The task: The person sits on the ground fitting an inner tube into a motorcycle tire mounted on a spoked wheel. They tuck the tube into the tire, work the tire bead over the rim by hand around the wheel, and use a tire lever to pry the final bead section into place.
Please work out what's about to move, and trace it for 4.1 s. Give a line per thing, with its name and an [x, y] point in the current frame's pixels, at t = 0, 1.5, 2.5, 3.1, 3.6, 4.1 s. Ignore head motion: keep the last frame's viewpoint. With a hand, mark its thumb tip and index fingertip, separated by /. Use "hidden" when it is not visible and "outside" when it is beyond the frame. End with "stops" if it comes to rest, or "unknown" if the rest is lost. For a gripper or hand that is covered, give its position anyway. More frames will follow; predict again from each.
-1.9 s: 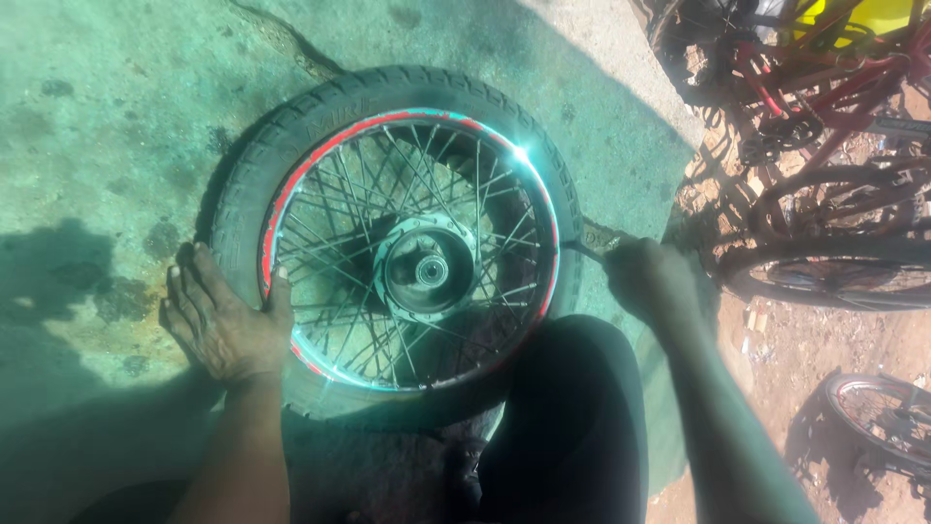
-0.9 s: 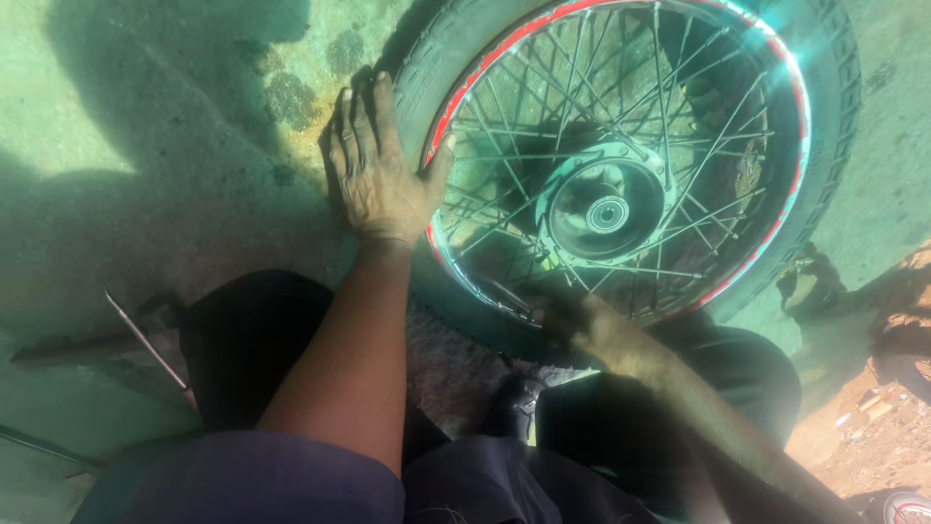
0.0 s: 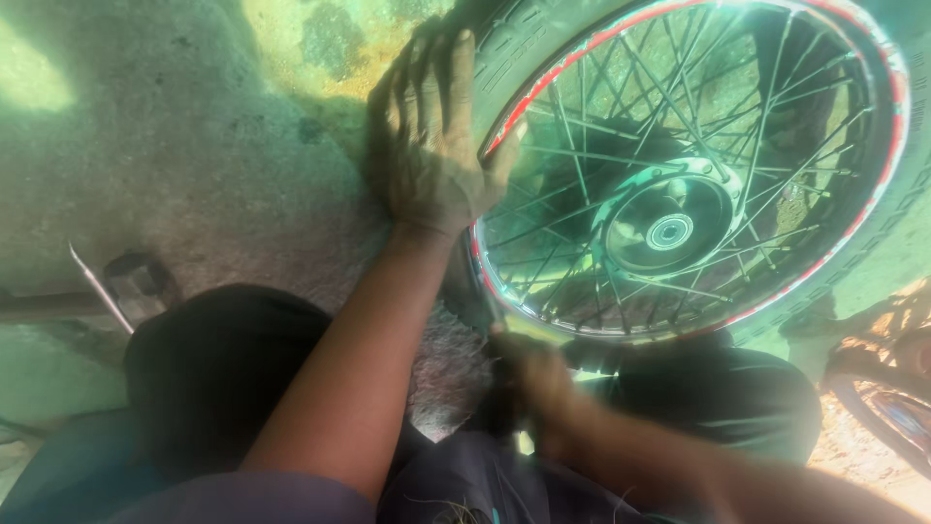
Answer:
metal tire lever: [498, 323] [530, 278] hidden [574, 295] outside outside
left hand: [518, 121]/[454, 29] [501, 81]/[448, 15] [527, 92]/outside [524, 14]/outside [504, 39]/outside [500, 58]/outside
right hand: [503, 333]/[503, 355] [573, 312]/[550, 278] [375, 326]/[384, 330] [601, 344]/[602, 320] outside outside

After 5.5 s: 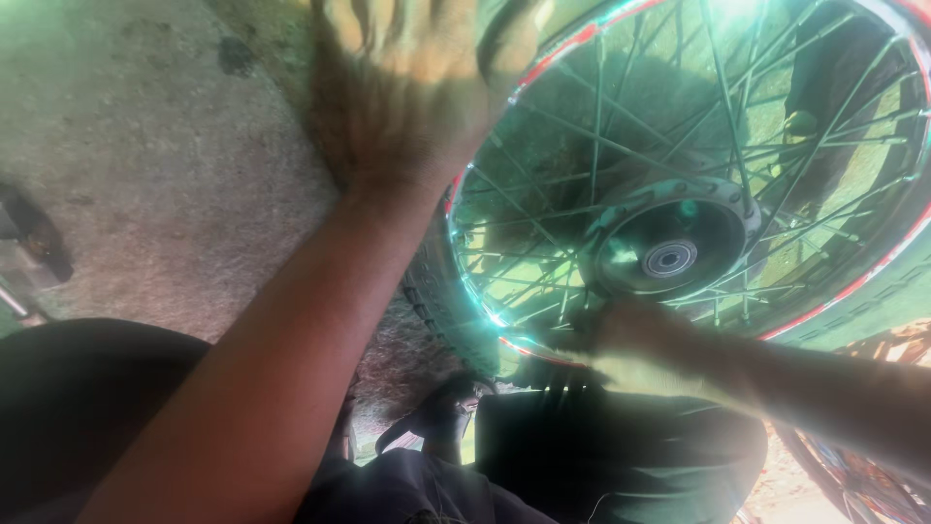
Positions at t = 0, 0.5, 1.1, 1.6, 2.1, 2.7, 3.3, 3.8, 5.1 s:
spoked motorcycle wheel with tire: [676, 211] [682, 210] [678, 211] [656, 218] [653, 221] [684, 211] [662, 198] [665, 208] [657, 175]
metal tire lever: [560, 346] [491, 394] [524, 320] [502, 323] [512, 326] [512, 372] [512, 421] [450, 477] [546, 400]
left hand: [515, 26]/outside [567, 4]/outside outside [513, 38]/outside [527, 28]/outside [518, 49]/outside [492, 123]/[393, 19] [445, 140]/[393, 71] [550, 280]/[535, 263]
right hand: [601, 382]/[593, 356] [444, 384]/[443, 374] [534, 370]/[538, 325] [558, 362]/[533, 344] [549, 347]/[530, 314] [311, 375]/[311, 361] [502, 447]/[515, 425] [475, 522]/[463, 501] [553, 439]/[548, 425]

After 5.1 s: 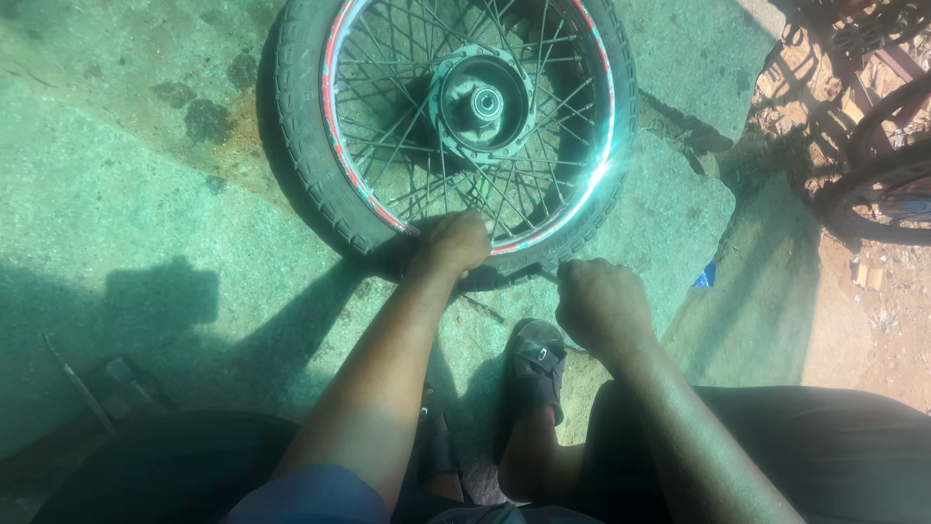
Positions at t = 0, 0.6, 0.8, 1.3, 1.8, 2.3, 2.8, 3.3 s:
spoked motorcycle wheel with tire: [470, 105] [466, 105] [464, 107] [464, 108] [444, 104] [447, 104] [456, 106] [454, 110]
metal tire lever: [547, 272] [542, 271] [542, 271] [544, 273] [503, 279] [531, 269] [500, 274] [496, 261]
left hand: [485, 211]/[475, 219] [484, 183]/[466, 208] [484, 182]/[465, 206] [488, 178]/[462, 198] [425, 289]/[439, 237] [443, 277]/[466, 218] [437, 251]/[451, 233] [441, 239]/[444, 246]
right hand: [577, 291]/[571, 292] [573, 284]/[567, 284] [572, 282]/[562, 273] [569, 283]/[556, 271] [532, 283]/[531, 289] [554, 289]/[554, 286] [521, 285]/[525, 287] [513, 270]/[509, 268]

